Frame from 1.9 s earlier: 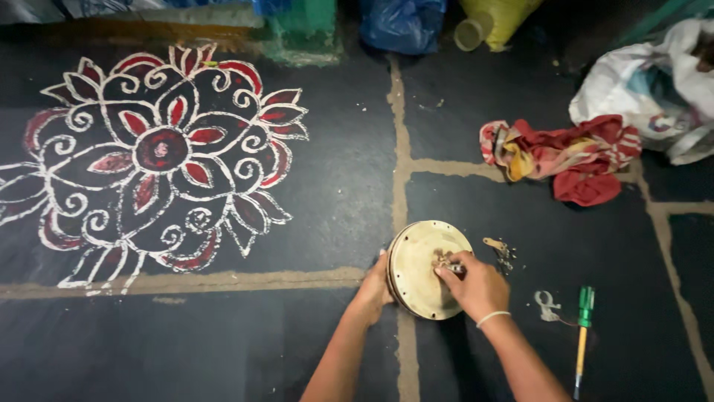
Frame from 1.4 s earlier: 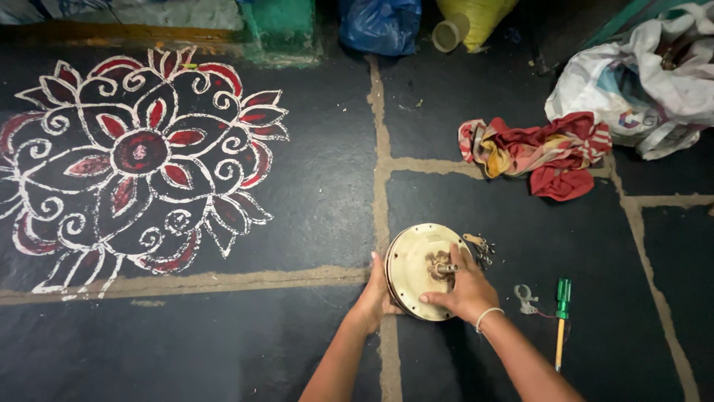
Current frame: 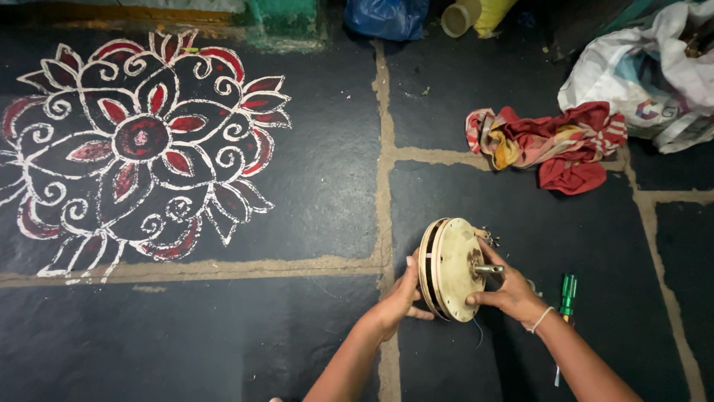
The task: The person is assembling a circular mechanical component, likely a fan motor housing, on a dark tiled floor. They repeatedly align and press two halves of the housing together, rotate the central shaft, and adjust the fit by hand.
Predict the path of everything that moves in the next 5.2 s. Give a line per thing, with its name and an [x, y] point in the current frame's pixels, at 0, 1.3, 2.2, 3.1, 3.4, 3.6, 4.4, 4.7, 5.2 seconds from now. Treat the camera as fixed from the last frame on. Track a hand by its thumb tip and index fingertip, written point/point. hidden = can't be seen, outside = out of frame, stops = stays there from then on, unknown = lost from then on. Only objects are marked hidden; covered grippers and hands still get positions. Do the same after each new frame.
cream round fan motor housing: [453, 270] [437, 285] [434, 287] [425, 291] [422, 291] [422, 287] [426, 282] [422, 283] [420, 289]
left hand: [411, 254]/[425, 250] [417, 289]/[391, 275] [405, 273]/[385, 280] [384, 247]/[383, 262] [383, 246]/[384, 265] [384, 245]/[383, 263] [404, 240]/[396, 237] [401, 239]/[394, 245] [398, 238]/[387, 263]
right hand: [467, 302]/[478, 239] [433, 308]/[474, 266] [431, 314]/[471, 277] [469, 263]/[455, 277] [468, 269]/[455, 280] [468, 265]/[456, 273] [468, 266]/[466, 261] [463, 256]/[456, 261] [461, 260]/[451, 276]

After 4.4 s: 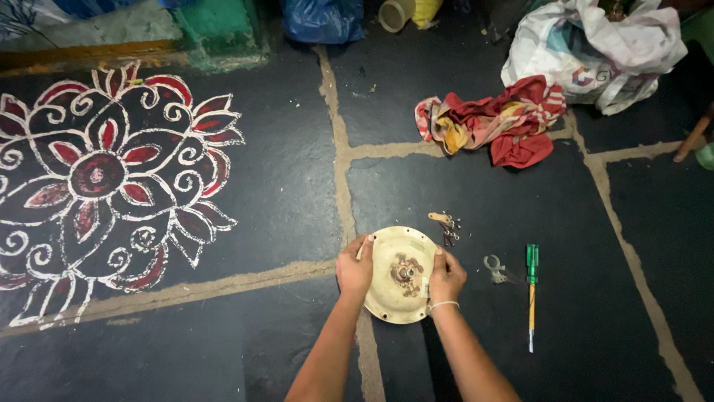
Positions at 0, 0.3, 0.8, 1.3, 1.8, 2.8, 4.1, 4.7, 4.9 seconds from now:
cream round fan motor housing: [400, 275] [397, 277] [395, 283] [397, 269] [395, 275] [394, 270] [387, 263] [391, 267] [391, 270]
left hand: [370, 238]/[365, 236] [367, 237]/[364, 244] [364, 236]/[360, 262] [350, 263]/[348, 268] [359, 231]/[354, 251] [340, 255]/[339, 255] [351, 261]/[344, 265] [348, 251]/[345, 252] [351, 248]/[345, 255]
right hand: [438, 252]/[436, 248] [434, 244]/[429, 250] [432, 248]/[425, 264] [436, 225]/[437, 234] [440, 248]/[434, 263] [446, 233]/[441, 242] [420, 219]/[425, 222] [424, 243]/[428, 251] [426, 246]/[429, 256]

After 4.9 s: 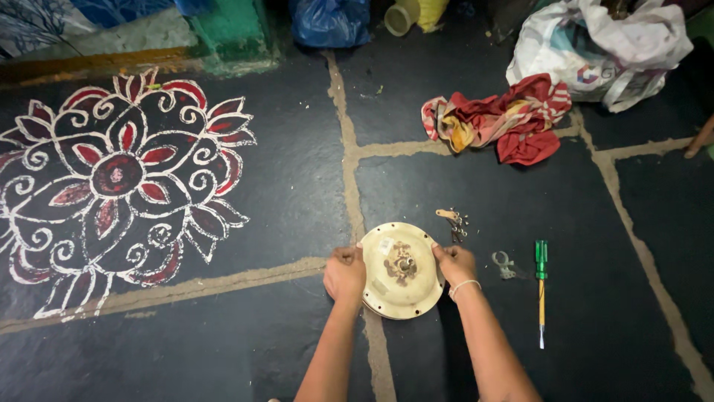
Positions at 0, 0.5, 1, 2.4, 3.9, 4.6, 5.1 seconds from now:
cream round fan motor housing: [399, 270] [399, 270] [396, 269] [395, 275] [394, 274] [398, 290] [399, 282]
left hand: [359, 247]/[354, 255] [359, 245]/[353, 253] [351, 245]/[352, 261] [359, 234]/[353, 253] [375, 243]/[341, 224] [376, 232]/[356, 220] [357, 258]/[353, 259]
right hand: [434, 246]/[438, 257] [431, 245]/[439, 258] [440, 236]/[430, 253] [426, 227]/[426, 249] [416, 228]/[446, 213] [429, 238]/[452, 224] [440, 253]/[444, 249]

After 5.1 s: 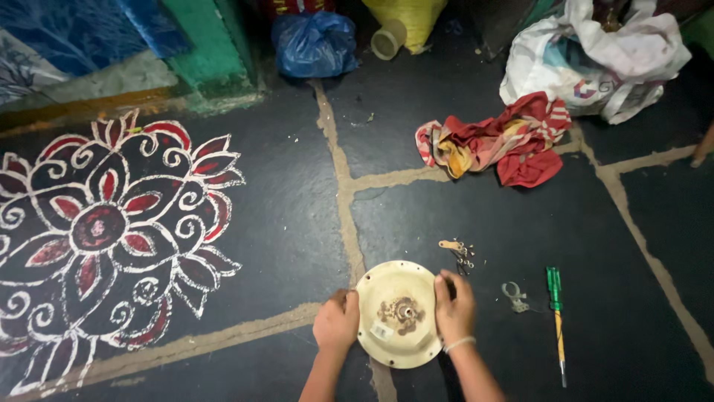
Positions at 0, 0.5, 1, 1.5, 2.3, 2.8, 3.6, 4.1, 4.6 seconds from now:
cream round fan motor housing: [399, 314] [397, 302] [382, 267] [382, 263] [378, 265] [390, 267] [397, 269] [403, 271] [385, 267]
left hand: [353, 291]/[350, 292] [354, 281]/[353, 289] [343, 252]/[335, 267] [347, 214]/[310, 201] [338, 266]/[345, 264] [335, 279]/[359, 273] [353, 278]/[373, 273] [403, 301]/[369, 269] [362, 249]/[365, 230]
right hand: [439, 279]/[443, 274] [437, 276]/[436, 282] [419, 239]/[421, 243] [414, 211]/[441, 195] [403, 226]/[402, 221] [410, 249]/[399, 225] [420, 228]/[410, 226] [438, 241]/[412, 242] [408, 289]/[443, 235]

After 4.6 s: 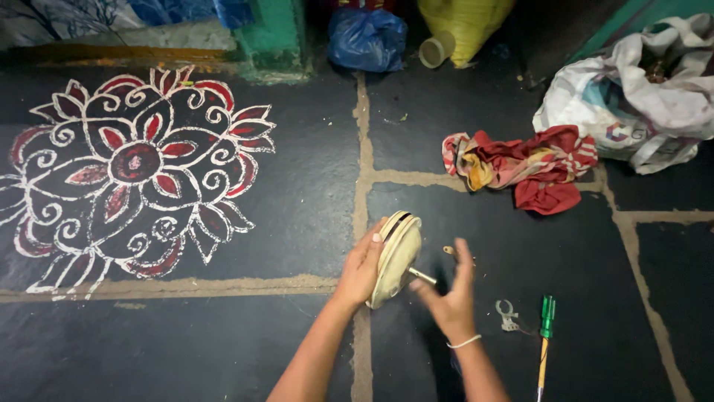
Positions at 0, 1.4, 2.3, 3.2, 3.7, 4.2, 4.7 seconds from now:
cream round fan motor housing: [396, 259] [402, 254] [387, 248] [392, 270] [393, 277] [394, 292] [388, 305]
left hand: [378, 237]/[385, 221] [387, 223]/[399, 207] [361, 220]/[374, 205] [346, 259]/[352, 260] [350, 242]/[354, 252] [343, 276]/[356, 272] [333, 285]/[347, 290]
right hand: [414, 283]/[459, 242] [422, 223]/[419, 212] [388, 255]/[392, 222] [443, 248]/[445, 237] [436, 248]/[424, 255] [455, 278]/[435, 272] [464, 280]/[436, 288]

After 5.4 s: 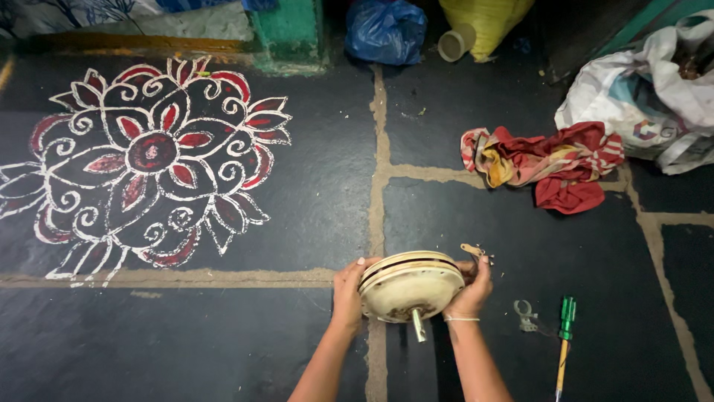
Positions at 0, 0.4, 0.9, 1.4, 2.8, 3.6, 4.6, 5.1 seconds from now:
cream round fan motor housing: [411, 287] [433, 284] [434, 283] [413, 274] [410, 274] [404, 274] [409, 257] [412, 245]
left hand: [362, 261]/[381, 261] [392, 255]/[415, 253] [417, 274]/[421, 249] [381, 247]/[382, 237] [377, 245]/[367, 253] [370, 231]/[364, 254] [388, 209]/[354, 192] [362, 166]/[322, 145]
right hand: [487, 262]/[458, 267] [495, 266]/[470, 251] [494, 263]/[467, 250] [475, 251]/[460, 253] [457, 256]/[448, 261] [442, 235]/[439, 261] [448, 213]/[489, 209] [575, 194]/[615, 182]

